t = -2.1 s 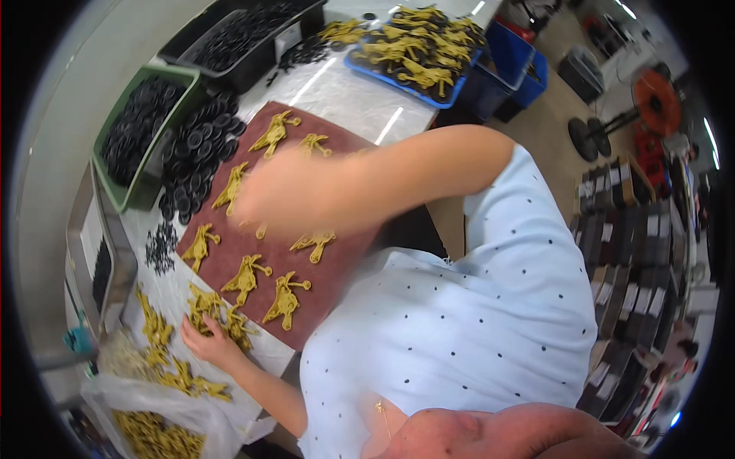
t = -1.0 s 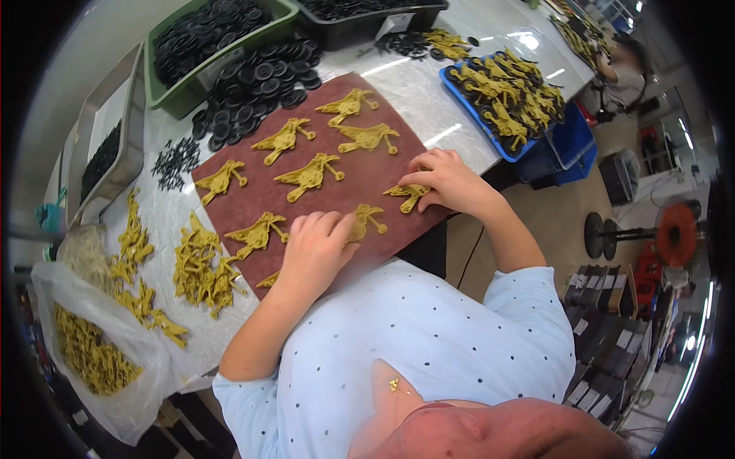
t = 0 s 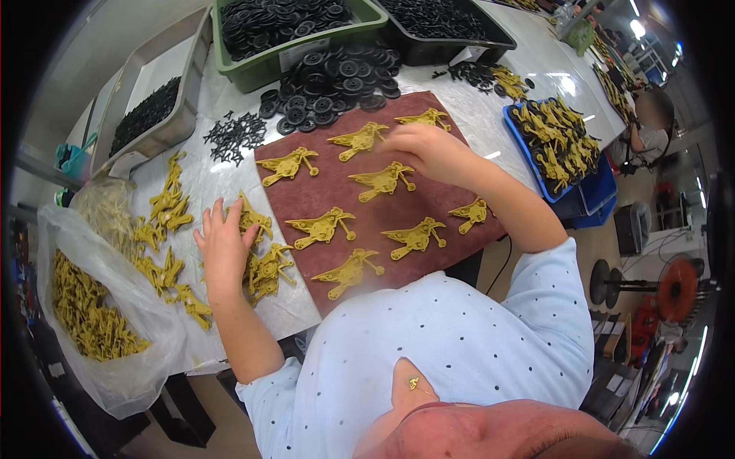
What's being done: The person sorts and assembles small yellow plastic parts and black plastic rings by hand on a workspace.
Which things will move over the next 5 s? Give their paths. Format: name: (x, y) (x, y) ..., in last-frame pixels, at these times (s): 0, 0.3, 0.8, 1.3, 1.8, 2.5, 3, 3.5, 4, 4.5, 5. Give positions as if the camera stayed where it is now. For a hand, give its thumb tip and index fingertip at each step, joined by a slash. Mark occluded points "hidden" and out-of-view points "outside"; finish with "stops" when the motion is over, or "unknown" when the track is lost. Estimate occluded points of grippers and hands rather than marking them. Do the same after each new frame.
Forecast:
small black plastic handlebar: hidden hidden hidden hidden hidden hidden hidden hidden (444, 65) (431, 97) (424, 105)
left hand: (251, 228)/(237, 202) (250, 225)/(236, 203) (237, 243)/(212, 211) (264, 277)/(241, 211) (230, 218)/(198, 197) (247, 188)/(235, 165) (304, 189)/(302, 163) (441, 156)/(435, 133) (445, 152)/(430, 127) (444, 154)/(428, 126) (436, 157)/(420, 133)
right hand: (396, 155)/(384, 151) (315, 161)/(298, 154) (321, 151)/(308, 148) (335, 154)/(327, 147) (568, 384)/(541, 352) (564, 377)/(549, 348) (478, 58)/(473, 62) (435, 79)/(431, 78) (444, 74)/(433, 64) (426, 107)/(420, 102) (417, 110)/(416, 108)

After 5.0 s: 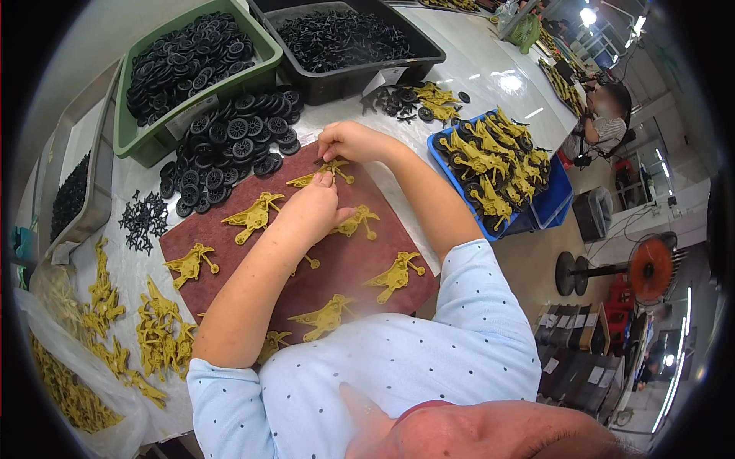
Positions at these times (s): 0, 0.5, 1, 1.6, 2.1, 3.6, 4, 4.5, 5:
small black plastic handlebar: hidden hidden hidden (375, 96) (274, 151) (260, 193) (258, 190) stops
left hand: (348, 213)/(330, 186) (348, 214)/(328, 184) (347, 213)/(327, 184) (329, 246)/(299, 205) (308, 258)/(270, 222) (302, 248)/(272, 222) (299, 249)/(270, 220) (294, 249)/(268, 220) (296, 244)/(275, 218)
right hand: (326, 158)/(323, 155) (328, 159)/(322, 159) (332, 145)/(322, 146) (375, 99)/(381, 85) (290, 165)/(276, 164) (266, 190)/(267, 181) (266, 189)/(265, 182) (387, 101)/(388, 91) (389, 105)/(391, 102)

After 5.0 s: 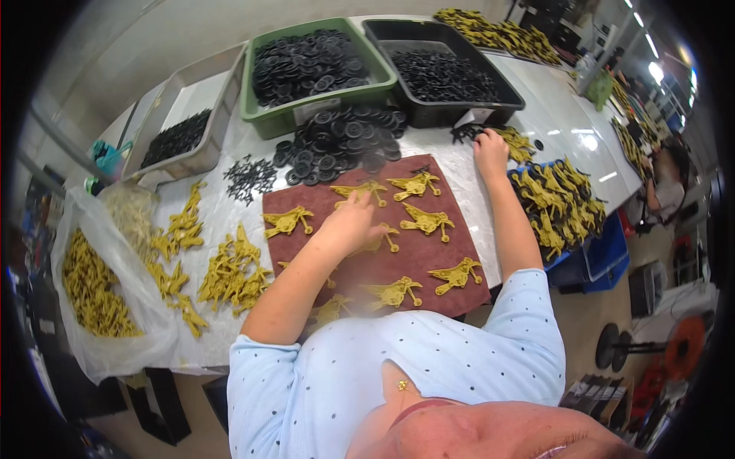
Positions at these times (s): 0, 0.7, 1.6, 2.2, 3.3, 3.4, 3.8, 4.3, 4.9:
small black plastic handlebar: hidden (477, 147) (361, 164) (310, 181) (303, 192) stops
left hand: (382, 233)/(368, 208) (317, 244)/(304, 215) (314, 237)/(304, 210) (322, 240)/(310, 209) (321, 238)/(308, 209) (321, 238)/(309, 209) (321, 236)/(307, 209) (313, 234)/(304, 211) (411, 246)/(421, 223)
right hand: (477, 142)/(479, 139) (476, 154)/(478, 147) (369, 162)/(362, 156) (315, 178)/(313, 176) (309, 195)/(312, 188) (309, 198)/(314, 189) (311, 199)/(315, 191) (351, 163)/(343, 153) (464, 169)/(465, 167)

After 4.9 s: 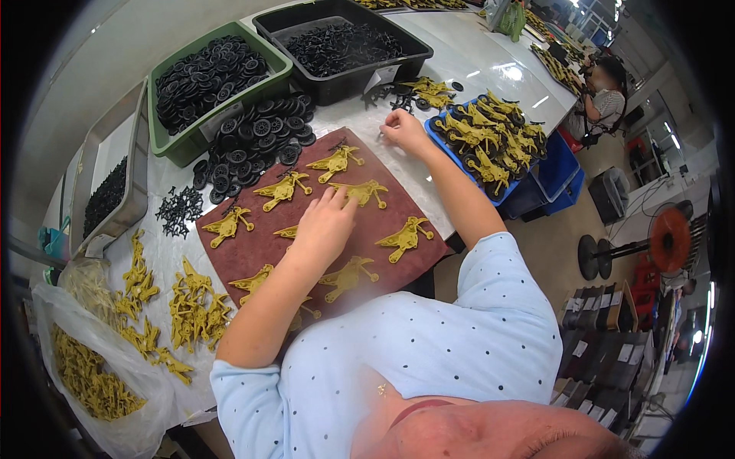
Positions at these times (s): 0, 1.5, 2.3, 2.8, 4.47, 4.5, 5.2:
small black plastic handlebar: (382, 131) (368, 173) (365, 181) (370, 174) stops
small black plastic handlebar: hidden hidden hidden (388, 115) (307, 212) (308, 211) (314, 205)
left hand: (350, 225)/(353, 199) (374, 230)/(370, 202) (372, 227)/(368, 201) (372, 228)/(369, 199) (344, 267)/(320, 237) (344, 267)/(320, 237) (332, 295)/(307, 257)
right hand: (383, 131)/(384, 129) (372, 176)/(369, 173) (369, 176)/(368, 173) (389, 117)/(390, 112) (316, 205)/(312, 205) (315, 205)/(312, 204) (387, 124)/(389, 118)

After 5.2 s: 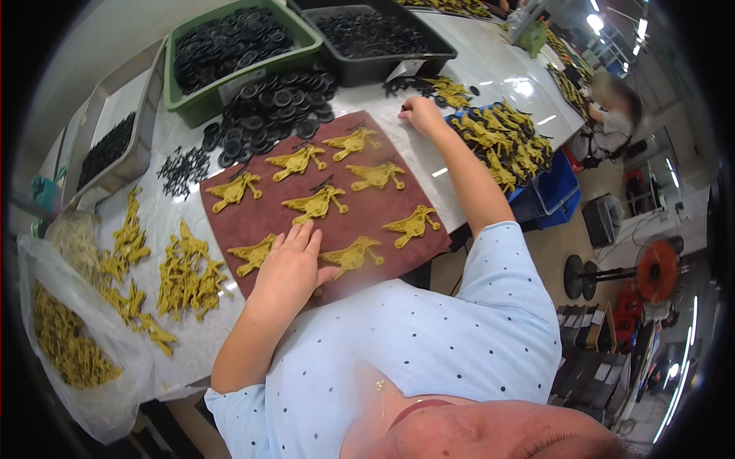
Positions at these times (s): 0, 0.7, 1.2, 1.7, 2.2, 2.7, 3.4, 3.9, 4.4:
small black plastic handlebar: (405, 109) (261, 237) (263, 239) (266, 236) (262, 237) (251, 209) stops
small black plastic handlebar: hidden hidden hidden hidden hidden hidden hidden (433, 161) (427, 176)
left hand: (333, 274)/(313, 232) (308, 285)/(280, 255) (311, 279)/(280, 255) (268, 265)/(253, 239) (266, 264)/(253, 240) (258, 256)/(243, 236) (343, 249)/(344, 225) (417, 267)/(420, 232) (405, 272)/(410, 233)
right hand: (402, 115)/(404, 110) (269, 236)/(268, 229) (276, 234)/(273, 232) (268, 238)/(270, 230) (272, 238)/(278, 230) (265, 197)/(262, 188) (406, 125)/(404, 124) (429, 159)/(427, 154) (422, 182)/(419, 180)

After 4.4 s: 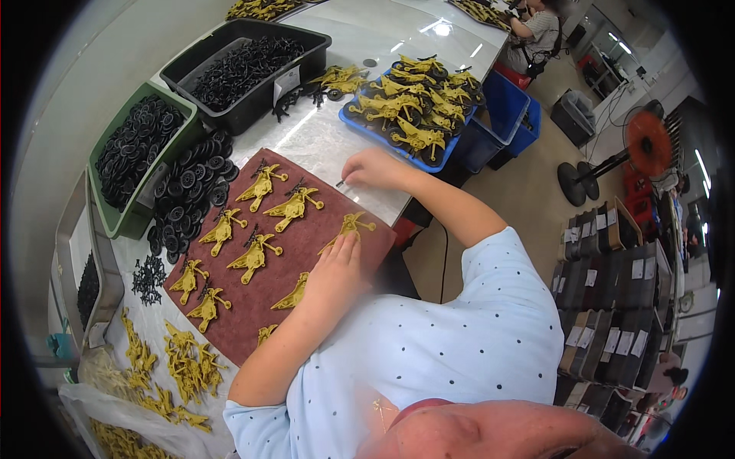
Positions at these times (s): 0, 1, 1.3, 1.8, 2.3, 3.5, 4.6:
small black plastic handlebar: (342, 181) (338, 217) (338, 221) (335, 206) stops
small black plastic handlebar: hidden hidden hidden hidden hidden (307, 130) (332, 158)
bunch of small black plastic handlebars: hidden hidden hidden hidden (288, 103) (290, 104) (303, 149)
right hand: (349, 184)/(346, 183) (345, 215)/(344, 213) (344, 216)/(345, 213) (331, 147)/(325, 145) (315, 96)/(307, 90) (302, 102)/(287, 99) (341, 165)/(333, 151)

